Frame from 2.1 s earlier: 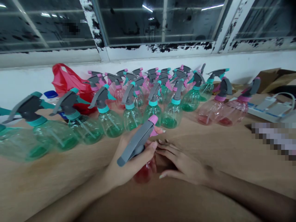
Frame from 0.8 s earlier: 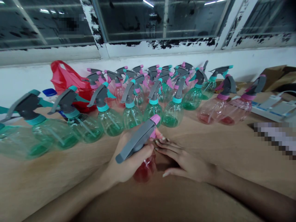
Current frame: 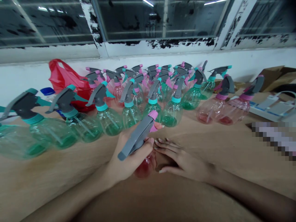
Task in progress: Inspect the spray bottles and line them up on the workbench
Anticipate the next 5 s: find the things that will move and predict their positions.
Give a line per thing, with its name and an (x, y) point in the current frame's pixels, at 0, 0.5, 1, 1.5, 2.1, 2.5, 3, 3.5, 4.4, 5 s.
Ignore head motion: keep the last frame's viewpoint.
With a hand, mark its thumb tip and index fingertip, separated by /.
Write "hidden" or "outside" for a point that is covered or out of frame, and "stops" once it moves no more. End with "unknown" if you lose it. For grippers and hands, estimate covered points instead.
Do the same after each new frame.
left hand: (151, 139)/(157, 141) (152, 139)/(157, 141) (152, 139)/(155, 140) (153, 140)/(158, 132) (149, 139)/(154, 140) (149, 141)/(154, 140) (150, 137)/(153, 140) (150, 137)/(152, 140) (150, 138)/(154, 139) (150, 138)/(154, 140)

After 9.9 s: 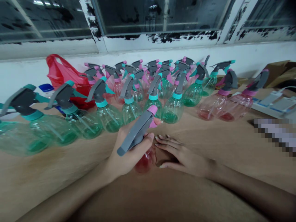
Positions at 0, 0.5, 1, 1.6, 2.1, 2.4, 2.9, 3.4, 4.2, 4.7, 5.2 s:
pink spray bottle with grey trigger head: (143, 145) (143, 145) (143, 145) (143, 145) (142, 146) (143, 142) (143, 143) (175, 147) (215, 117) (197, 98) (197, 98)
left hand: (151, 134)/(153, 138) (151, 134)/(153, 138) (152, 134)/(156, 138) (151, 134)/(154, 137) (152, 135)/(153, 136) (151, 130)/(156, 121) (150, 132)/(151, 127) unknown

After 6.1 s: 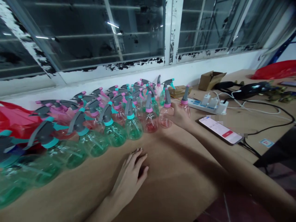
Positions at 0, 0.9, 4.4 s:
pink spray bottle with grey trigger head: (167, 111) (170, 133) (88, 183)
left hand: (144, 167)/(147, 157) (160, 149)/(156, 134) (91, 176)/(98, 172)
right hand: (165, 114)/(169, 105) (165, 138)/(173, 131) (126, 182)/(119, 169)

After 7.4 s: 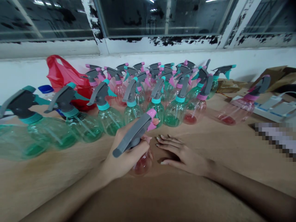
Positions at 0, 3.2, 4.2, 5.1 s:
pink spray bottle with grey trigger head: (140, 147) (140, 148) (138, 152) (141, 149)
left hand: (148, 139)/(156, 121) (144, 141)/(153, 127) (144, 145)/(153, 140) (150, 141)/(157, 124)

